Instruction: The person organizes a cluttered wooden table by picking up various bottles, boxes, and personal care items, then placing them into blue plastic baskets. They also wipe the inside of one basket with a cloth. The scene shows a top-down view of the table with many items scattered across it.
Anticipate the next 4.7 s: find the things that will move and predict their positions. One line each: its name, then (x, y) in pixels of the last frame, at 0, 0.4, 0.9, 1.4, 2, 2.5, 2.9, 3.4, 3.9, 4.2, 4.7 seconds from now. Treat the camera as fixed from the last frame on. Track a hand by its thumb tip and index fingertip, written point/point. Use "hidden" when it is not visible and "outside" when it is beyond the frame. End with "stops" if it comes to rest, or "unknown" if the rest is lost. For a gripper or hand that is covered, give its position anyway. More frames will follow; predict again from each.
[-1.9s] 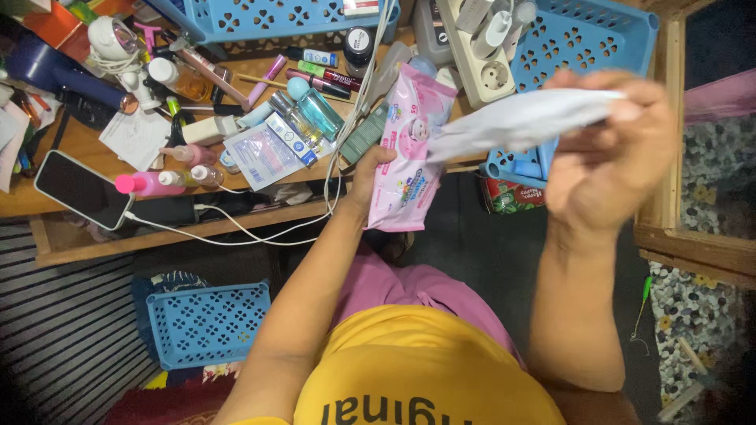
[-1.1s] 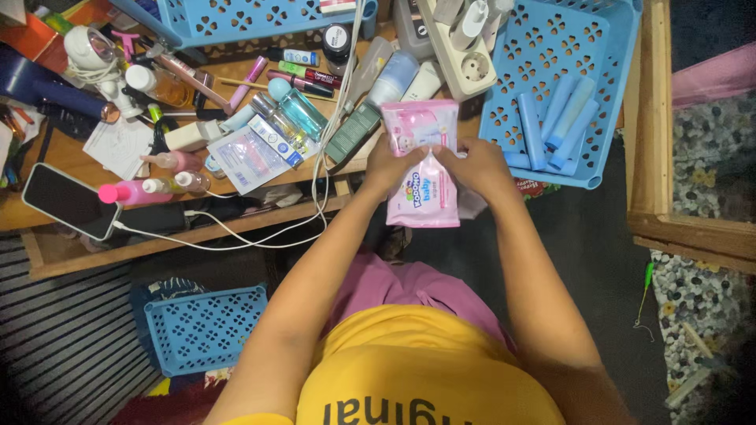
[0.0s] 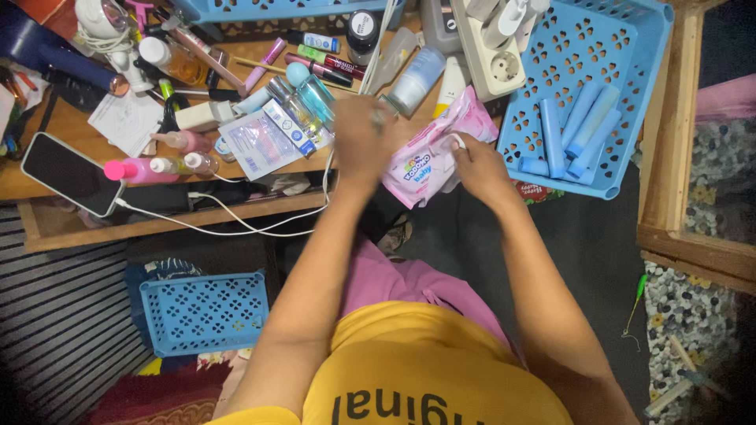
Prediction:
pink baby wipes pack: (437, 148) (427, 148) (396, 137) (458, 93) (586, 65) stops
white wet wipe: (456, 144) (433, 144) (403, 145) (480, 127) outside outside outside outside outside outside outside
teal bottle with round blue cap: (314, 94) (294, 72) (306, 73) (337, 73) (372, 61) (267, 67) outside outside outside (116, 21) outside
left hand: (387, 115)/(379, 105) (336, 90)/(287, 74) (323, 96)/(283, 70) (350, 97)/(339, 62) (398, 93)/(396, 55) (330, 116)/(333, 86) (272, 35)/outside (249, 55)/outside (185, 39)/outside (162, 61)/(222, 64) (280, 13)/outside
right hand: (455, 145)/(452, 136) (416, 150)/(415, 124) (406, 109)/(414, 107) (527, 60)/(535, 56) outside outside (248, 47)/outside (210, 28)/outside outside outside outside

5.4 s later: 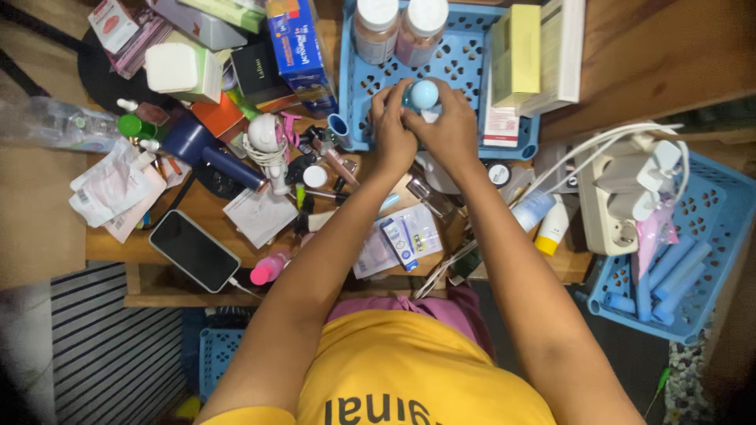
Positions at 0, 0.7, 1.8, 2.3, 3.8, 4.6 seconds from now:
white wet wipe: (431, 113) (450, 105) (495, 166) (465, 170) (481, 191) (456, 146)
teal bottle with round blue cap: (421, 98) (464, 22) (456, 75) stops
clear bottle with silver cap: (428, 196) (428, 196) (427, 184) hidden (406, 95) (405, 103)
dark bottle with black cap: (497, 176) hidden hidden hidden (466, 193) (448, 111)
left hand: (405, 115)/(408, 82) (430, 93)/(412, 60) (457, 216)/(424, 177) (438, 200)/(432, 166) (413, 117)/(394, 80) (440, 152)/(435, 116)
right hand: (404, 112)/(426, 79) (450, 42)/(478, 13) (501, 151)/(520, 105) (480, 174)/(488, 139) (472, 204)/(488, 175) (467, 183)/(468, 127)

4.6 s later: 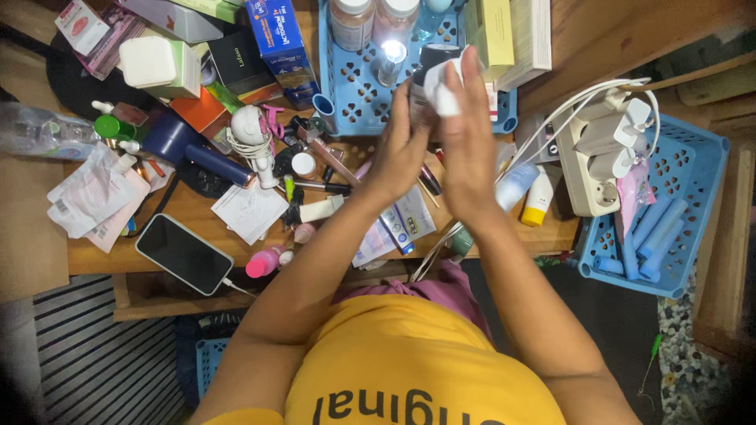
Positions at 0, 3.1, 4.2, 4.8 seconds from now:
white wet wipe: (443, 89) (463, 23) (401, 47) (426, 53)
teal bottle with round blue cap: (432, 17) (449, 51) (386, 43) (384, 45)
clear bottle with silver cap: (390, 63) hidden (361, 40) (358, 49)
dark bottle with black cap: (432, 68) (444, 14) (447, 23) (447, 23)
left hand: (429, 107)/(420, 76) outside (375, 57)/(339, 38) (384, 84)/(366, 67)
right hand: (457, 122)/(453, 70) (455, 43)/(467, 8) (385, 56)/(400, 33) (409, 61)/(414, 45)

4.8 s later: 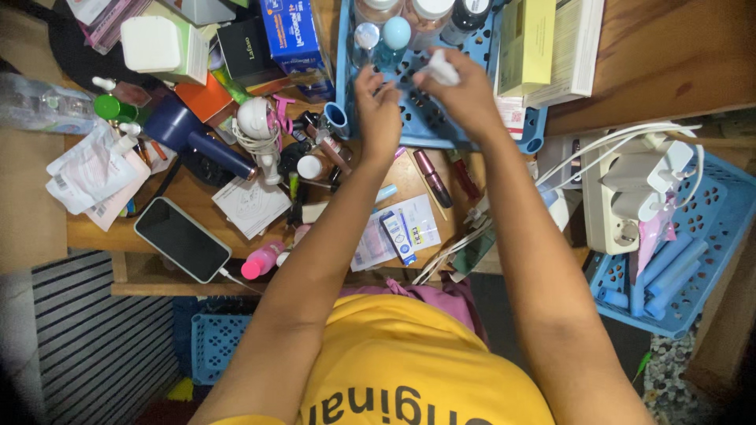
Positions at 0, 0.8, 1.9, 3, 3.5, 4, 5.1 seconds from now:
white wet wipe: (441, 68) (474, 192) (451, 178) hidden hidden hidden (409, 148)
pink and black mascara tube: (432, 178) (446, 216) (421, 173) (506, 54) hidden hidden hidden
amber bottle with white cap: (313, 169) (313, 169) (313, 169) (313, 169) (313, 169) (313, 169) (350, 177)
left hand: (392, 90)/(374, 69) (449, 231)/(437, 212) (411, 194)/(406, 174) (496, 93)/(488, 50) (499, 72)/(494, 32) (470, 161)/(466, 152) (345, 206)/(317, 165)
right hand: (420, 77)/(429, 57) (481, 190)/(474, 173) (443, 186)/(442, 155) unknown

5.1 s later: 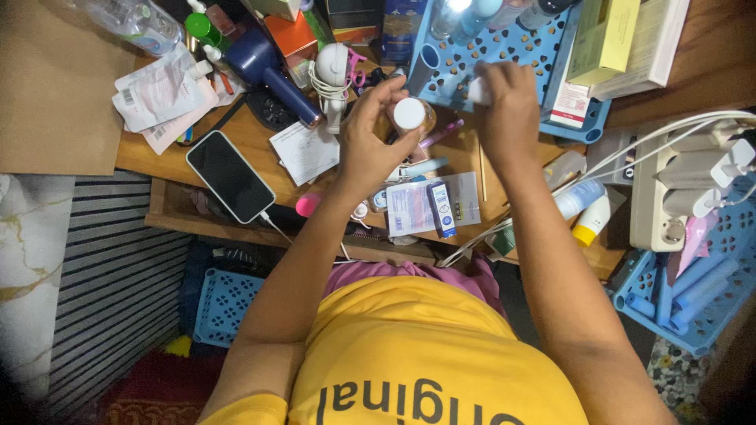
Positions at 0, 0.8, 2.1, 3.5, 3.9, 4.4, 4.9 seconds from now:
white wet wipe: (478, 90) (437, 123) (525, 121) (529, 86) (561, 94) (551, 103) (546, 124)
pink and black mascara tube: hidden (450, 47) (450, 47) (527, 51) (538, 65) (555, 52) (550, 72)
amber bottle with white cap: (410, 119) (425, 136) (509, 98) (509, 19) stops
left hand: (417, 131)/(402, 83) (442, 143)/(435, 106) (514, 106)/(514, 67) (507, 71)/(504, 61) (512, 86)/(511, 56) (556, 61)/(554, 35) (552, 76)/(561, 54)
right hand: (480, 99)/(478, 70) (444, 123)/(446, 96) (505, 116)/(531, 82) (543, 47)/(537, 47) (572, 53)/(570, 51) (570, 61)/(555, 59) (547, 92)/(553, 74)

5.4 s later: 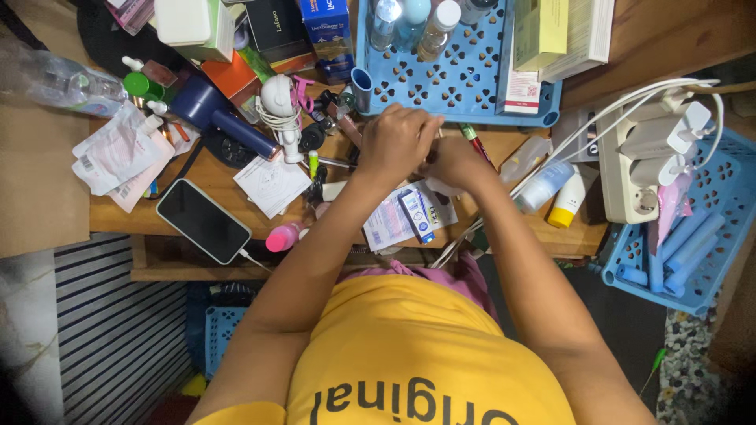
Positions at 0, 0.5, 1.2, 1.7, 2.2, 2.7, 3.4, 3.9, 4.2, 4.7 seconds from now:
white wet wipe: (442, 185) (426, 181) (407, 177) stops
left hand: (438, 120)/(426, 127) (419, 147)/(402, 163) (392, 159)/(393, 147) (364, 134)/(361, 124) (169, 14)/outside outside outside outside outside outside
right hand: (421, 167)/(426, 161) (417, 170)/(422, 168) (393, 151)/(393, 141) (369, 132)/(371, 121) (280, 104)/(280, 91) (209, 13)/outside outside unknown

